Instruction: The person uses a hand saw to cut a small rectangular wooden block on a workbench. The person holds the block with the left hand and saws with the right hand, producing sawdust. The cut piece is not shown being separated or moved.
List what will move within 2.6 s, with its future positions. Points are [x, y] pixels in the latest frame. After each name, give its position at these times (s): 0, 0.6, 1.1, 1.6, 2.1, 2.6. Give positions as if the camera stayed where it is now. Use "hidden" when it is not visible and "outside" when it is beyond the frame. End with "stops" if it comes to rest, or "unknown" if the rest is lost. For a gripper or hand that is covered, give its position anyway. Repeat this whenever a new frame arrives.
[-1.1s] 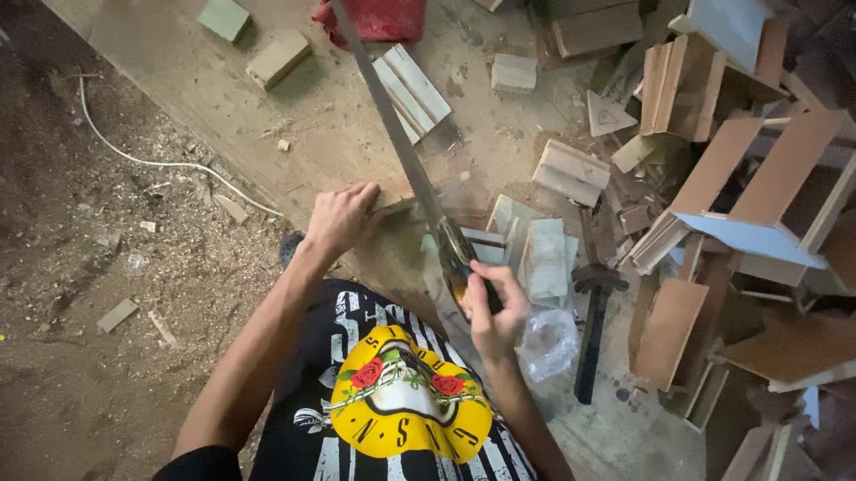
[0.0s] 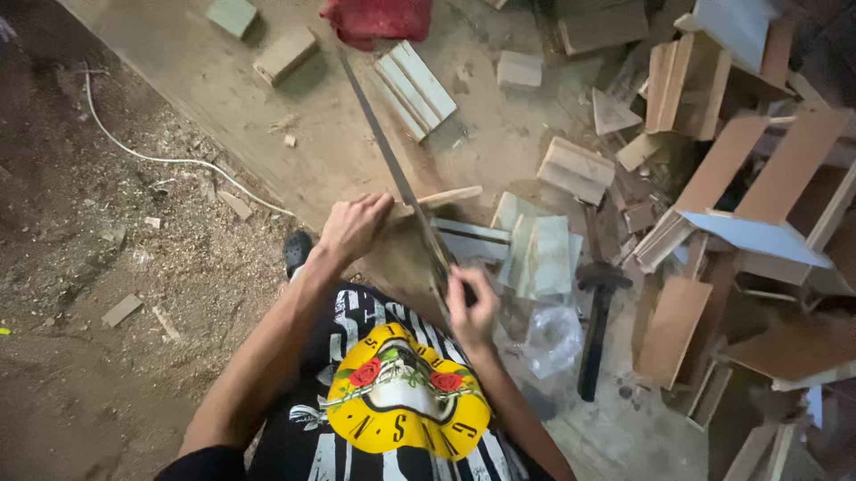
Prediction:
hand saw: [404, 188] [409, 186] [413, 202] [407, 192] [422, 191] [417, 191]

